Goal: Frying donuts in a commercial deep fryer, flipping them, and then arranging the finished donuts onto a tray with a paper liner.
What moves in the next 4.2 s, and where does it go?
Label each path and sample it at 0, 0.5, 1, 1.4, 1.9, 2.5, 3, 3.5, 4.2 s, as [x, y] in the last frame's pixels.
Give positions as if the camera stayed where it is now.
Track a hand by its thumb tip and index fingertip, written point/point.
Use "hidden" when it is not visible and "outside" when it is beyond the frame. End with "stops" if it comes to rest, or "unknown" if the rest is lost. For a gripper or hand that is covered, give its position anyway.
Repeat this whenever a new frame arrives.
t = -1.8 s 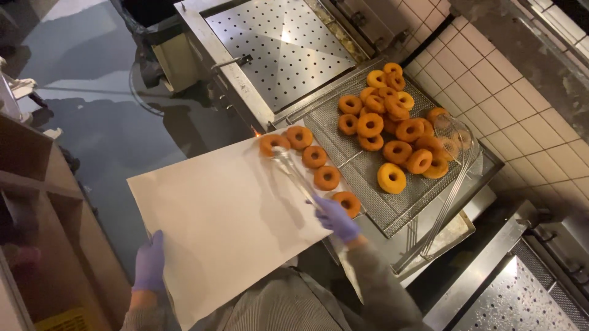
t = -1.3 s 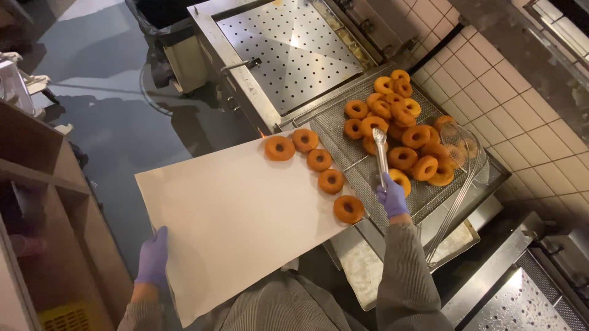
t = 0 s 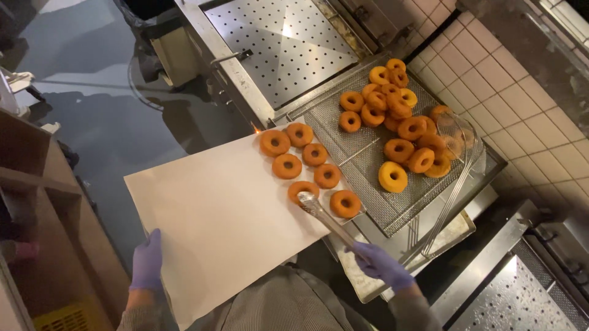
metal tongs: [331, 223] [418, 197] [374, 241] [374, 225] [408, 180] [291, 186] [353, 151] [294, 201] [294, 198]
fried donut: [421, 160] [417, 162] [334, 210] [317, 217] stops
fried donut: [399, 151] [399, 151] [399, 151] [399, 151] [394, 150] [247, 167] [237, 156] stops
fried donut: [350, 121] [350, 121] [350, 121] [350, 121] [350, 121] [350, 121] [346, 124] [265, 171] [263, 177]
right hand: [361, 242]/[352, 250] [419, 214]/[403, 218] [407, 263]/[396, 267] [402, 254]/[395, 260] [413, 201]/[415, 207] [318, 199]/[309, 205] [362, 161]/[355, 170] [317, 219]/[313, 230] [317, 215]/[314, 223]

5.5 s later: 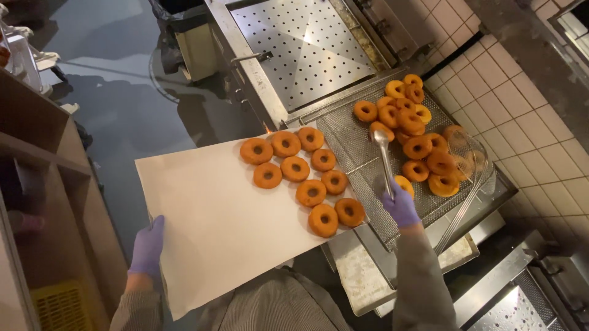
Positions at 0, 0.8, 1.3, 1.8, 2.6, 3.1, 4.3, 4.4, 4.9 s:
paper-lined tray: [239, 213] [238, 216] [239, 214] [239, 216] [240, 213] [244, 217] [249, 212] [250, 212] [251, 222]
metal tongs: [387, 165] [375, 189] [317, 230] [392, 156] [339, 252] [394, 169] [234, 208] [242, 197] [398, 151]
fried donut: [381, 132] [364, 160] [282, 204] [281, 197] stops
fried donut: hidden [378, 133] [378, 133] [379, 132] [299, 228] [294, 223] stops
left hand: [161, 218]/[161, 227] [162, 222]/[162, 231] [164, 222]/[165, 231] [162, 222]/[163, 229] [165, 221]/[167, 234] [168, 225]/[168, 232] [173, 225]/[179, 230] [174, 225]/[181, 230] [173, 231]/[172, 242]
right hand: [392, 179]/[385, 188] [387, 208]/[375, 211] [346, 253]/[339, 261] [398, 168]/[389, 176] [376, 268]/[368, 268] [403, 184]/[397, 195] [258, 226]/[261, 233] [263, 222]/[269, 225] [398, 163]/[397, 176]

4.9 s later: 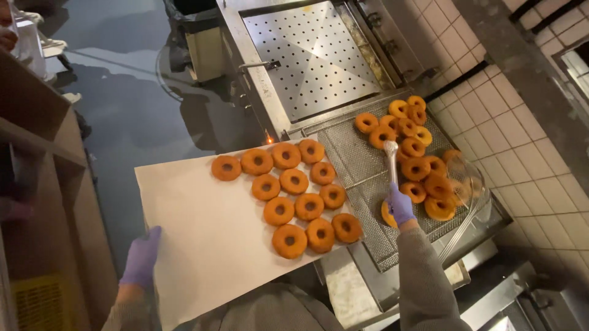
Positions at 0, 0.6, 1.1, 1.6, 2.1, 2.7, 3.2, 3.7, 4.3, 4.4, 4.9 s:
paper-lined tray: [239, 225] [241, 216] [241, 212] [242, 215] [243, 215] [217, 210] stops
metal tongs: [393, 168] [313, 197] [334, 167] [367, 135] [263, 248] [384, 211] [405, 180] [389, 172] [301, 259] [305, 262] [322, 246]
fried donut: [383, 137] [278, 169] [222, 183] stops
fried donut: [366, 122] [366, 122] [366, 122] [364, 110] [221, 217] [234, 212] stops
fried donut: [415, 168] [415, 168] [415, 168] [415, 168] [415, 168] [415, 168] [389, 153] [381, 145] [253, 236] [251, 247] [251, 247]
left hand: [159, 227]/[156, 238] [155, 220]/[154, 226] [158, 213]/[158, 218] [154, 221]/[155, 224] [150, 218]/[150, 229] [140, 219]/[143, 227] [141, 220]/[142, 227] [143, 218]/[143, 229] [141, 217]/[145, 223] [139, 216]/[145, 226] [139, 216]/[141, 219]
right hand: [392, 180]/[389, 193] [345, 219]/[334, 219] [343, 202]/[334, 199] [369, 142]/[367, 153] [294, 262]/[295, 274] [377, 244]/[373, 247] [404, 196]/[402, 206] [392, 185]/[384, 194] [335, 273]/[329, 282] [336, 278]/[332, 287] [345, 277]/[341, 274]

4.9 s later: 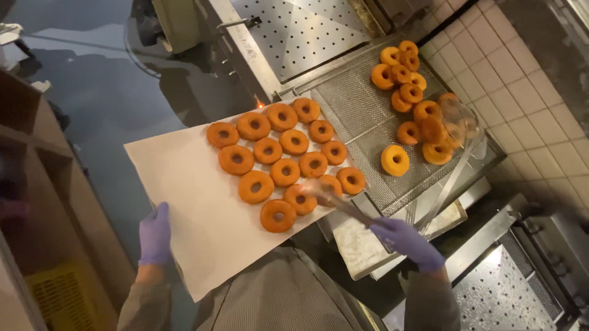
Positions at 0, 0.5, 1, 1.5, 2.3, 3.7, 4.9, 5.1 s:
paper-lined tray: [239, 188] [236, 190] [252, 194] [255, 190] [248, 193] [241, 192] [255, 190] [258, 188]
metal tongs: [346, 206] [420, 158] [348, 158] [242, 196] [397, 136] [421, 130] [287, 215] [284, 243]
fried donut: [433, 130] [433, 130] [321, 124] [188, 150] stops
fried donut: [409, 133] [409, 133] [409, 133] [409, 133] [398, 113] [203, 178] stops
fried donut: [427, 112] [427, 112] [427, 112] [427, 112] [427, 112] [427, 107] [222, 209] [222, 209]
left hand: [164, 206]/[166, 208] [163, 212]/[169, 219] [168, 210]/[171, 216] [170, 208]/[176, 213] [175, 212]/[176, 216] [167, 211]/[169, 215] [161, 205]/[179, 215] [165, 203]/[180, 216]
right hand: [373, 231]/[368, 229] [430, 171]/[420, 178] [375, 179]/[372, 187] [270, 213]/[272, 213] [400, 144]/[390, 152] [414, 145]/[404, 153] [320, 226]/[323, 236] [319, 240]/[320, 242]

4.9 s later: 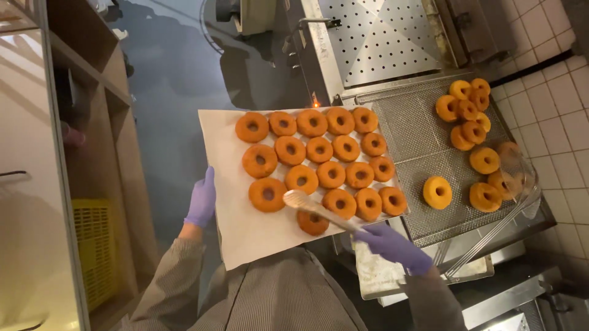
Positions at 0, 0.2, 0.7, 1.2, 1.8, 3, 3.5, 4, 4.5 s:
paper-lined tray: [296, 180] [299, 179] [284, 180] [287, 177] [295, 181] [286, 175] [303, 169] [303, 172] [292, 177]
metal tongs: [324, 213] [314, 239] [470, 160] [477, 149] [321, 242] [449, 130] [252, 159] [257, 167] [403, 100]
fried donut: [473, 132] [473, 132] [473, 132] [489, 114] [270, 227] stops
fried donut: [447, 108] [447, 108] [447, 108] [447, 108] [447, 108] [442, 91] [212, 123] [215, 136] [215, 136]
left hand: [211, 168]/[221, 182] [213, 167]/[220, 184] [208, 174]/[218, 189] [206, 168]/[216, 178] [207, 174]/[217, 183] [199, 167]/[208, 176] [209, 171]/[214, 175] [205, 170]/[217, 177] [209, 175]/[214, 183]
right hand: [355, 235]/[354, 245] [350, 248]/[349, 250] [465, 172]/[451, 177] [478, 160]/[468, 165] [362, 255]/[358, 263] [455, 144]/[444, 150] [275, 175]/[269, 187] [281, 192]/[289, 192] [402, 147]/[396, 150]

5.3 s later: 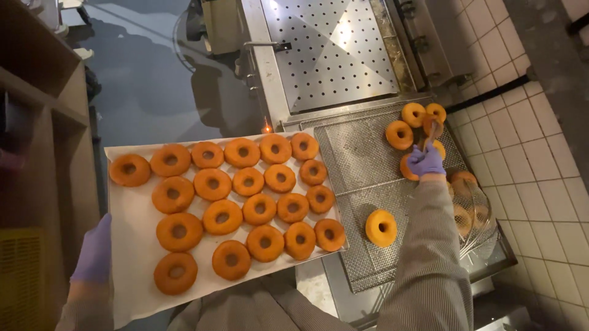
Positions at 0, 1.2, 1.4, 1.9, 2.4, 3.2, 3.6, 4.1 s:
paper-lined tray: [223, 219] [223, 224] [216, 219] [198, 209] [198, 218] [236, 223] [237, 221] [227, 221]
metal tongs: [428, 138] [157, 258] [189, 258] [404, 266] [401, 205] [208, 285] [191, 296] [253, 311]
fried donut: [433, 126] [90, 230] [109, 227] stops
fried donut: [409, 166] [409, 166] [409, 166] [409, 166] [409, 176] [167, 242] [161, 250] [161, 251]
left hand: [109, 219]/[126, 226] [128, 240]/[141, 232] [123, 239]/[133, 225] [87, 268]/[99, 262] [89, 275]/[101, 266] [131, 231]/[147, 213] [135, 234]/[151, 222] [131, 231]/[141, 228]
right hand: [427, 139]/[415, 146] [188, 278]/[179, 289] [217, 295]/[217, 301] [403, 281]/[387, 278] [400, 211]/[392, 218] [244, 310]/[229, 322] [213, 327]/outside outside

